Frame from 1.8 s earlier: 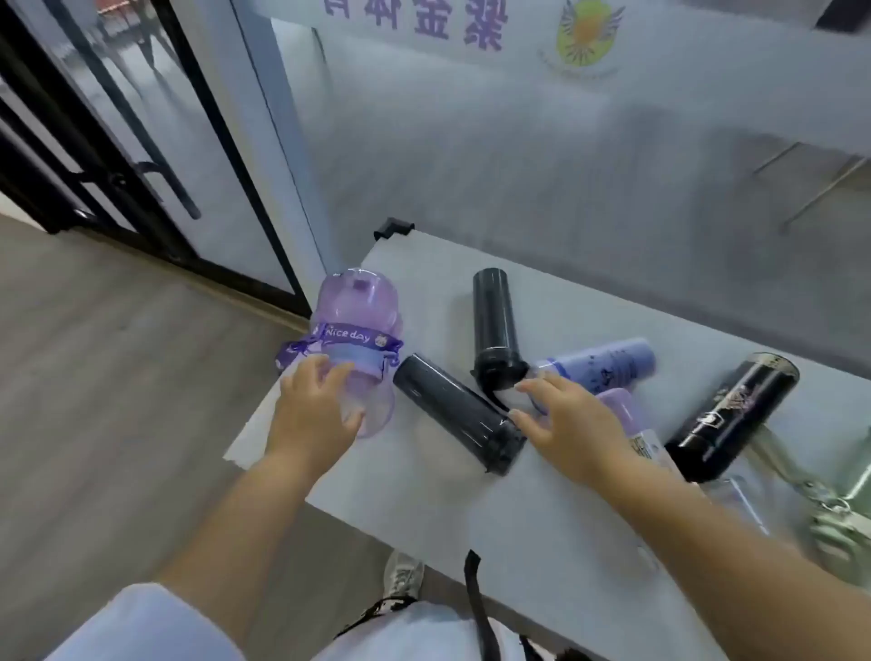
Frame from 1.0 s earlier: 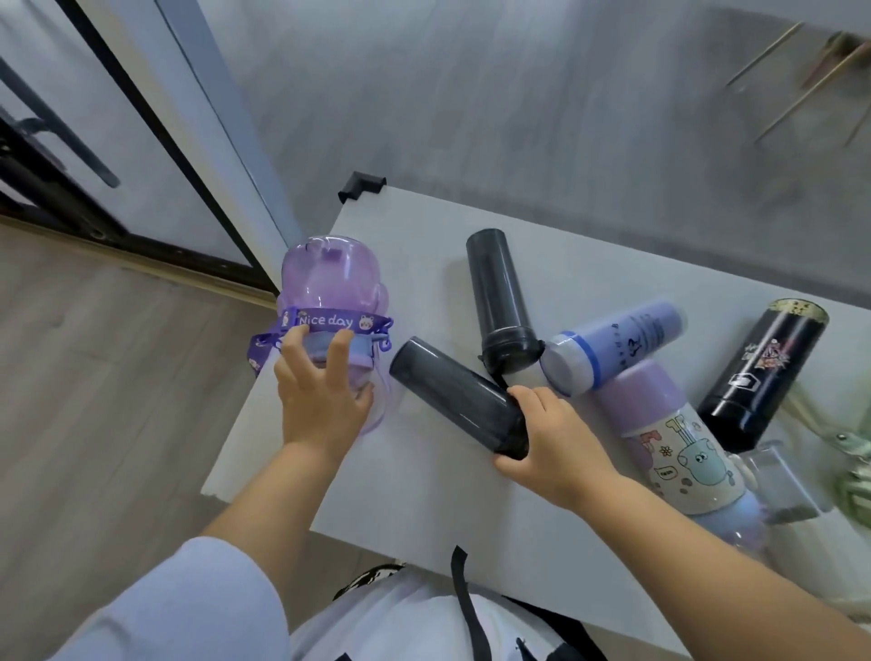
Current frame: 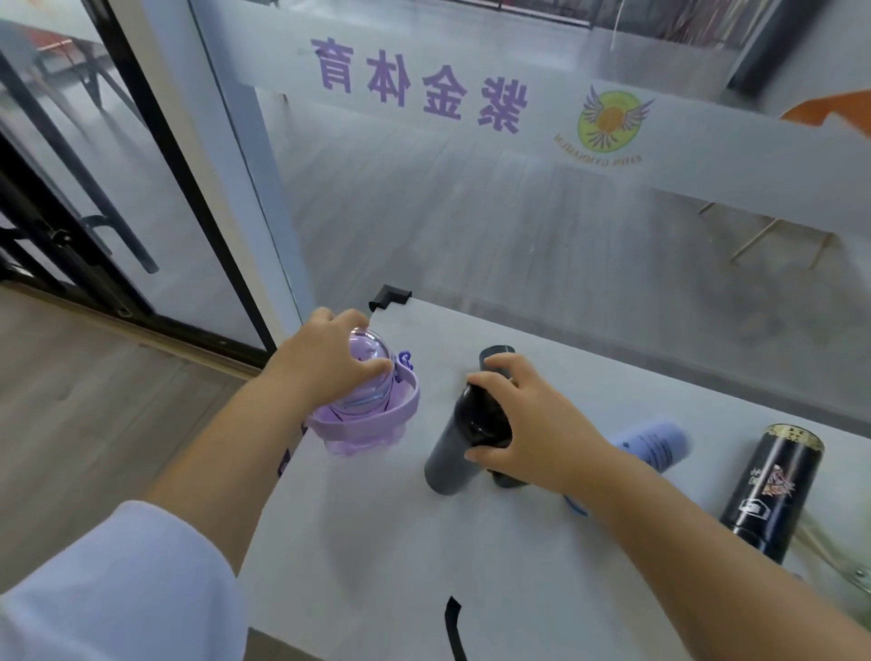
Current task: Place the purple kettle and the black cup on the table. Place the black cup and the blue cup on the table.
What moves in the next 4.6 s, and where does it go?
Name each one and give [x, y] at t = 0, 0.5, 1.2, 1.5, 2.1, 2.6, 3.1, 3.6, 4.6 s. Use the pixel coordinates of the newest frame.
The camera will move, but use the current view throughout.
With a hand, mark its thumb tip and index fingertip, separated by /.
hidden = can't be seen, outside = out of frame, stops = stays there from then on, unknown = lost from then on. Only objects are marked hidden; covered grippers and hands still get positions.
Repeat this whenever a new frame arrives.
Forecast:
large purple kettle with strap: [363, 395] [365, 396] [341, 391] stops
translucent black cup with lid: [467, 438] [459, 452] [448, 450] stops
translucent black cup with lid: [498, 365] [498, 365] [498, 365] [498, 365] [499, 401] [530, 376] [560, 381] [579, 383] [581, 385]
light blue cup with blue rim: [640, 454] [640, 454] [640, 454] [640, 454] [629, 458] [644, 436] [690, 384] [679, 385] [679, 388]
purple and white cartoon bottle: [715, 578] [715, 578] [715, 578] [715, 578] [715, 578] [715, 578] [715, 578] [715, 578] [736, 600]
left hand: [392, 358]/[371, 323] [379, 357]/[364, 320] [595, 403]/[566, 374] [581, 442]/[558, 408] [557, 450]/[529, 403] [573, 415]/[538, 385] [611, 364]/[570, 340] [629, 375]/[598, 322] [698, 594]/[761, 550]
right hand: [462, 452]/[463, 374] [459, 481]/[438, 404] [652, 498]/[644, 452] [679, 487]/[675, 450] [606, 495]/[581, 451] [623, 456]/[615, 411] [693, 392]/[712, 334] [690, 387]/[718, 324] [801, 525]/[785, 495]

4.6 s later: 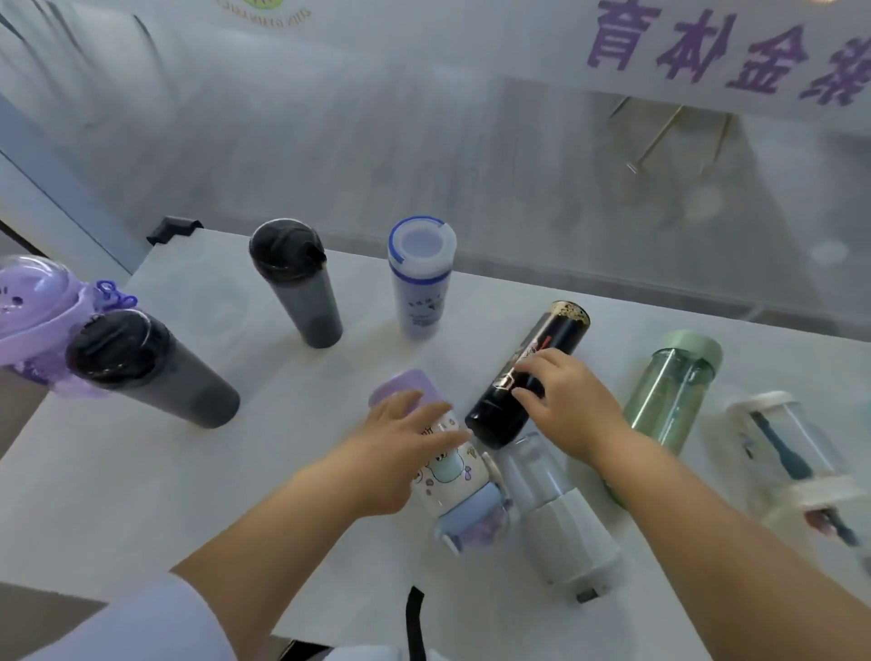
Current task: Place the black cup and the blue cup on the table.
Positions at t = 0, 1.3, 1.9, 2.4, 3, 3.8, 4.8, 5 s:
purple and white cartoon bottle: [442, 463] [416, 385] [383, 373] stops
black thermos with gold trim: [528, 373] [532, 310] [538, 301] stops
transparent cup with beige lid: [558, 518] [558, 518] [558, 518] [558, 518] [558, 518] [547, 495] [561, 420] [554, 417]
green kettle with strap: [667, 402] [667, 402] [667, 402] [667, 402] [667, 402] [655, 416] [711, 343] [708, 337]
left hand: [410, 465]/[471, 415] [410, 429]/[398, 351] [414, 417]/[380, 363] [374, 451]/[351, 415] [463, 531]/[463, 492] [536, 597]/[587, 509] [604, 463]/[576, 407] [596, 459]/[555, 404]
right hand: [513, 386]/[513, 362] [519, 339]/[534, 283] [528, 301]/[559, 265] [552, 323]/[570, 308] [655, 488]/[654, 475] [675, 468]/[615, 422] [717, 364]/[737, 309] [722, 342]/[742, 306]

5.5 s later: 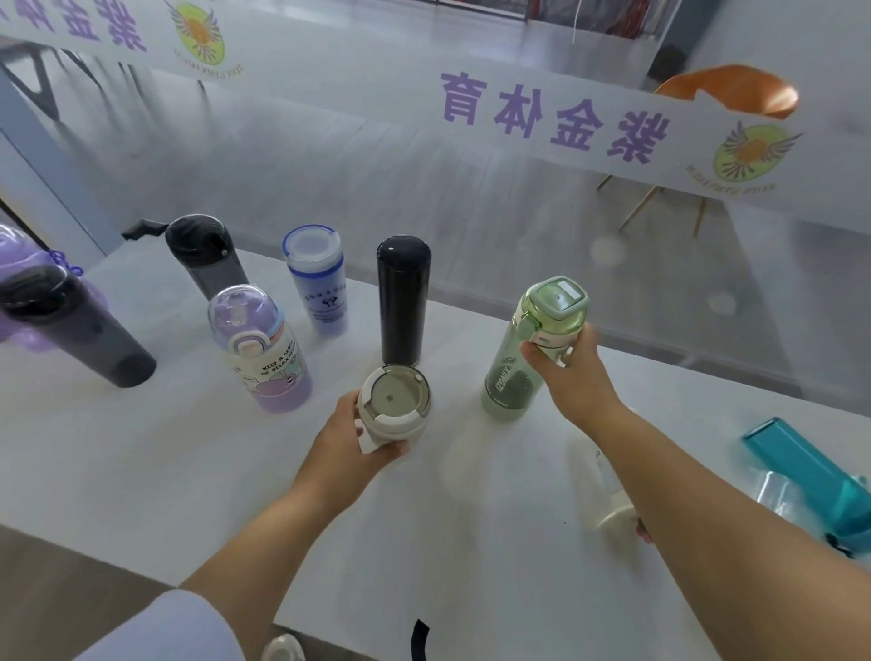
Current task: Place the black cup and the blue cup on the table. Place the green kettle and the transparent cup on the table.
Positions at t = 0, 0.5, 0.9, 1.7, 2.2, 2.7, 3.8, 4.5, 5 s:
clear cup with white figurine lid: [612, 491] [612, 491] [612, 491] [612, 491] [635, 464] [665, 449] [654, 450] stops
clear bottle with gray cap: [776, 499] [776, 499] [776, 499] [776, 499] [772, 540] [828, 470] [791, 470] stops
teal blue kettle: [814, 481] [814, 481] [814, 481] [814, 481] [814, 481] [814, 481] [814, 481] [814, 481] [787, 476]
left hand: [409, 440]/[375, 394] [395, 501]/[382, 478] [490, 546]/[480, 518] [630, 513]/[690, 476] [637, 522]/[673, 474] [695, 472]/[674, 422] [652, 505]/[606, 463] [723, 590]/[679, 544] [777, 587]/[726, 545]
right hand: [525, 343]/[553, 321] [567, 413]/[587, 403] [671, 555]/[687, 545] [789, 595]/[728, 543] [761, 612]/[737, 544] [815, 480]/[839, 443] [812, 530]/[828, 505] outside [852, 537]/outside

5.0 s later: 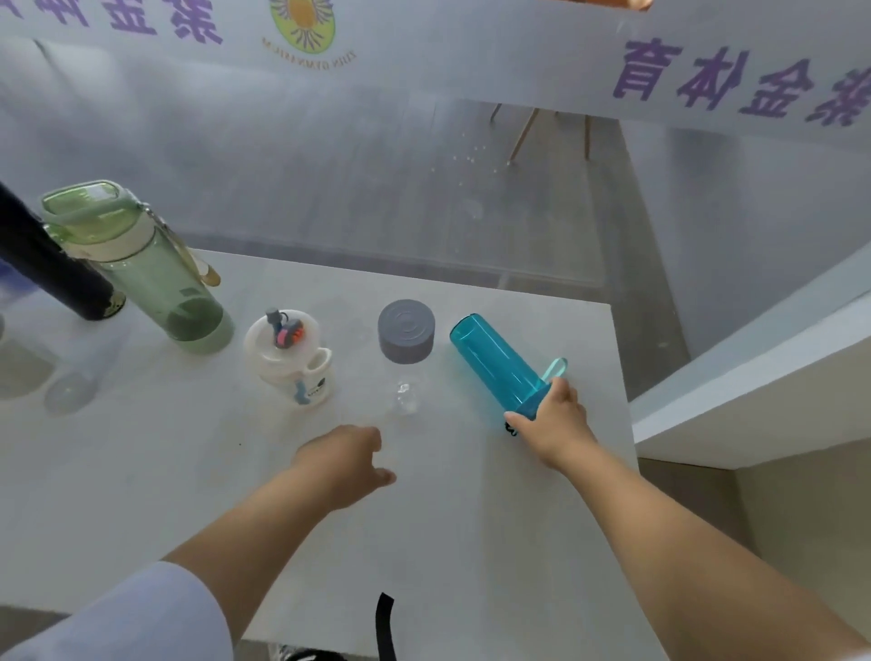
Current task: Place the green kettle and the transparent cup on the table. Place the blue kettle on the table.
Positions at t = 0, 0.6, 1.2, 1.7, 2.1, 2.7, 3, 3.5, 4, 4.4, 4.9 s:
teal blue kettle: [501, 368] [543, 362] [539, 369] [537, 369] [558, 358] [558, 358] [558, 358] hidden hidden hidden hidden
left hand: [397, 468]/[379, 439] [420, 462]/[402, 434] [412, 457]/[398, 427] [403, 461]/[388, 428] [322, 477]/[309, 442] outside outside outside outside outside outside
right hand: [506, 412]/[547, 384] [551, 368]/[586, 320] [544, 381]/[542, 313] [534, 367]/[546, 300] [470, 419]/[471, 375] [23, 589]/[66, 510] outside outside outside outside outside

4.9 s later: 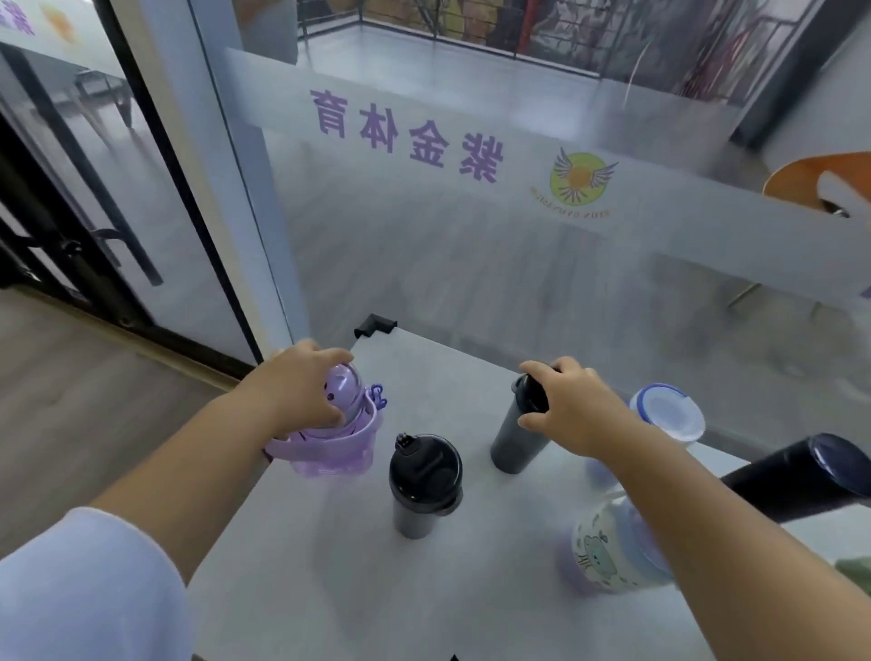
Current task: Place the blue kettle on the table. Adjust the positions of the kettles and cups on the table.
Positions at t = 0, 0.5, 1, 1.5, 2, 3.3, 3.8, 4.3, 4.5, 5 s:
large purple kettle with strap: [332, 425] [386, 366] [413, 337] [415, 333] [415, 328] [407, 323] stops
translucent black cup with lid: [423, 487] [423, 487] [423, 487] [423, 487] [423, 487] [474, 479] [539, 452] [548, 439] [554, 430] [570, 396]
translucent black cup with lid: [521, 424] [514, 391] [499, 354] [496, 357] [500, 353] [497, 344] stops
purple and white cartoon bottle: [619, 548] [619, 548] [619, 548] [619, 548] [619, 548] [610, 544] [660, 553] [689, 554] stops
left hand: [346, 417]/[358, 354] [395, 351]/[418, 308] [416, 316]/[436, 277] [414, 313]/[438, 276] [425, 304]/[436, 277] [510, 503]/[521, 437] [589, 469]/[592, 402] [584, 446]/[598, 385] [585, 432]/[606, 377] [597, 393]/[607, 346]
right hand: [517, 410]/[521, 356] [515, 375]/[514, 329] [499, 333]/[500, 294] [492, 340]/[492, 299] [498, 330]/[507, 289] [638, 560]/[624, 480] [704, 565]/[674, 495] [691, 484]/[691, 436] [672, 430]/[682, 386] [662, 417]/[671, 369]

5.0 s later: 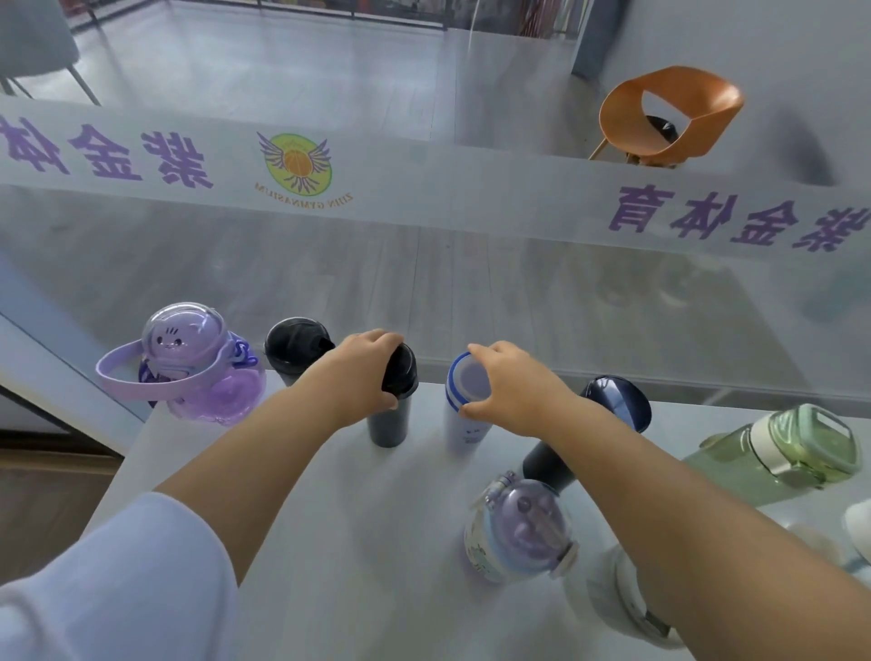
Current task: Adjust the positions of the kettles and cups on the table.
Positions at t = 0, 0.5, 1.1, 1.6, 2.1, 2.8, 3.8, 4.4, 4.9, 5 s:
light blue cup with blue rim: [467, 401] [471, 396] [476, 396] [480, 383] stops
purple and white cartoon bottle: [517, 529] [517, 529] [517, 529] [517, 529] [513, 529] [526, 502] [558, 410] stops
black thermos with gold trim: [587, 432] [587, 432] [587, 432] [587, 432] [587, 432] [615, 450] [666, 411] [667, 412] [674, 417] [679, 419]
left hand: [394, 396]/[401, 339] [403, 389]/[407, 327] [413, 382]/[412, 328] [482, 448]/[484, 408] [526, 579]/[572, 480] [563, 542]/[570, 446] [596, 419]/[597, 353] [596, 415]/[595, 351] [596, 415]/[596, 339] [599, 417]/[595, 337]
right hand: [461, 403]/[469, 345] [462, 393]/[471, 333] [470, 386]/[482, 324] [604, 420]/[613, 390] [639, 474]/[649, 408] [635, 437]/[619, 375] [687, 399]/[667, 351] [695, 403]/[666, 351] [701, 411]/[670, 355] [694, 404]/[671, 339]

